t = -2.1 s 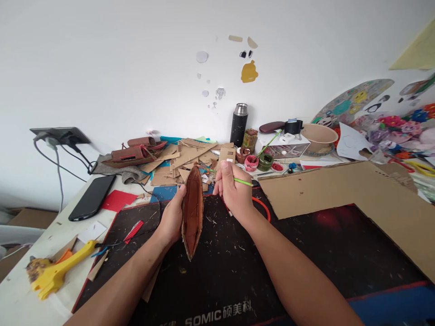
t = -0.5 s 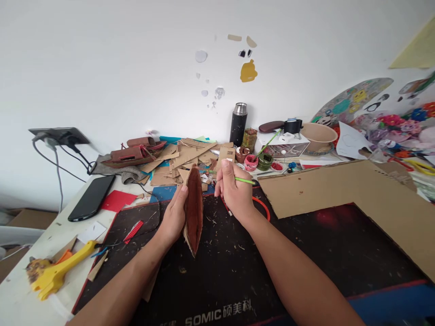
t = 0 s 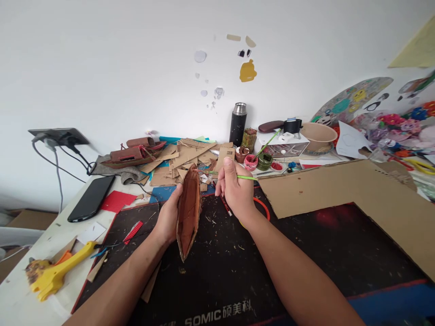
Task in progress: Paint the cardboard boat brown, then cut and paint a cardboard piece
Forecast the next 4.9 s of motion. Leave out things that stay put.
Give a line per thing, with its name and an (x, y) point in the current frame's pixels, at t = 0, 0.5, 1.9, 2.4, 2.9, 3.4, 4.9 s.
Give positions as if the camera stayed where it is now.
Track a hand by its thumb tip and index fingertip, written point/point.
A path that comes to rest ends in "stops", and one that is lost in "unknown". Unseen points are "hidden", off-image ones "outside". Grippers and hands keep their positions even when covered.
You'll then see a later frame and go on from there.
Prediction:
thin green paintbrush: (227, 176) (223, 176) (223, 175) (224, 176) (220, 177) (219, 179) (210, 179)
left hand: (184, 183)/(198, 187) (184, 184)/(199, 188) (185, 182)/(195, 185) (181, 184)/(195, 189) (182, 183)/(191, 190) (181, 182)/(189, 189) (175, 182)/(184, 186)
right hand: (227, 157)/(220, 179) (223, 159)/(217, 181) (224, 157)/(218, 179) (225, 156)/(218, 179) (222, 158)/(215, 182) (221, 157)/(216, 183) (214, 158)/(209, 179)

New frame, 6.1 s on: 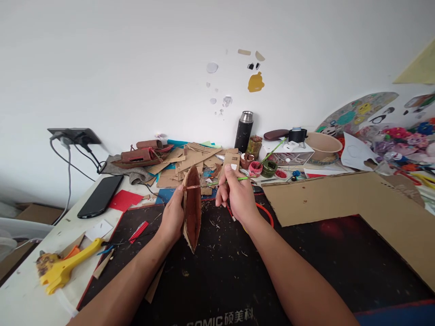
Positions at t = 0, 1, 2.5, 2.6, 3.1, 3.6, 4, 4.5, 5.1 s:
brown cardboard boat hull: (192, 208) (190, 205) (188, 206) (188, 206) (187, 206) (186, 204) (185, 204) (183, 203) (182, 201)
thin green paintbrush: (220, 183) (222, 180) (215, 188) (215, 188) (215, 187) (215, 188) (213, 190) stops
left hand: (183, 184)/(192, 187) (182, 184)/(185, 180) (183, 183)/(193, 187) (183, 183)/(193, 187) (182, 183)/(192, 188) (180, 182)/(193, 187) (179, 182)/(191, 186) (178, 180)/(189, 186) (173, 179)/(183, 185)
right hand: (228, 162)/(221, 183) (229, 162)/(221, 183) (218, 168)/(215, 191) (218, 168)/(215, 191) (219, 168)/(215, 191) (218, 169)/(214, 191) (216, 169)/(213, 193) stops

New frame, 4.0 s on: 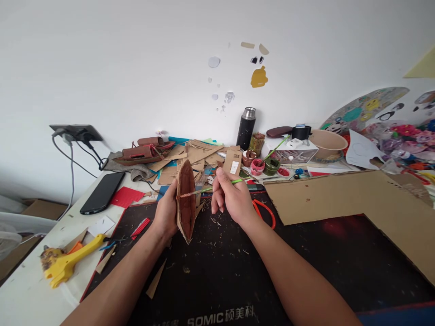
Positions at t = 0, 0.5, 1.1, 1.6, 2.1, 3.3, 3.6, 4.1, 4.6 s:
thin green paintbrush: (214, 187) (212, 190) (213, 190) (213, 190) (210, 189) (214, 188) (210, 194) stops
left hand: (180, 179)/(192, 184) (179, 177)/(190, 183) (174, 176)/(184, 182) (172, 176)/(182, 182) unknown

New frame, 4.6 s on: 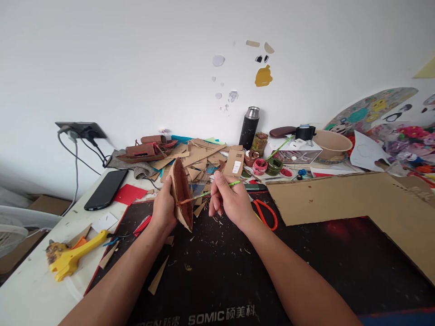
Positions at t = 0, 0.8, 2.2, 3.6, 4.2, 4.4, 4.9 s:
brown cardboard boat hull: (181, 195) (178, 192) (171, 190) (168, 189) stops
left hand: (171, 177)/(181, 179) (167, 176)/(176, 179) (164, 175)/(170, 178) (159, 175)/(167, 177) stops

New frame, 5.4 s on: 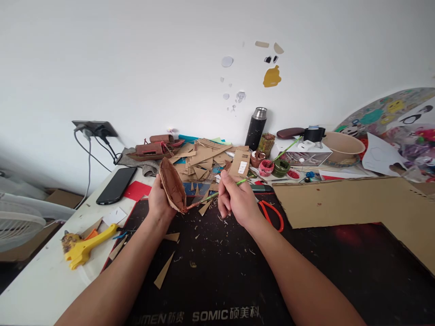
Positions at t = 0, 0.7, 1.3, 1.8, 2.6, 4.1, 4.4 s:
thin green paintbrush: (217, 194) (215, 188) (220, 194) (220, 194) (221, 191) (222, 186) (220, 191)
left hand: (164, 173)/(171, 174) (160, 173)/(170, 171) (155, 174)/(162, 170) (155, 173)/(163, 171) (160, 174)/(172, 172) (164, 172)/(177, 171) (163, 172)/(176, 173)

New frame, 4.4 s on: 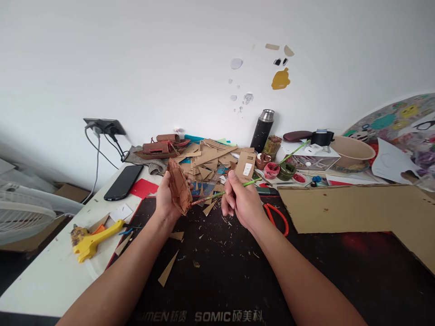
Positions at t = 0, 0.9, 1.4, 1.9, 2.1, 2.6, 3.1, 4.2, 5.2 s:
brown cardboard boat hull: (179, 187) (182, 188) (184, 190) (184, 191) (185, 193) (186, 193) (188, 195) (191, 199) (186, 196)
thin green paintbrush: (226, 192) (229, 188) (229, 190) (229, 190) (229, 188) (230, 190) (232, 187) (239, 180) (234, 186)
left hand: (169, 171)/(182, 172) (174, 170)/(186, 170) (179, 169)/(191, 169) (182, 171)/(195, 171) (183, 170)/(196, 171) (184, 170)/(198, 172) (186, 172)/(199, 172) (192, 174)/(204, 175) (187, 173)/(199, 171)
right hand: (231, 168)/(227, 192) (234, 166)/(229, 189) (234, 166)/(229, 190) (233, 167)/(230, 190) (234, 166)/(230, 189) (234, 166)/(230, 189) (239, 163)/(233, 187) (248, 159)/(240, 181) (242, 162)/(234, 186)

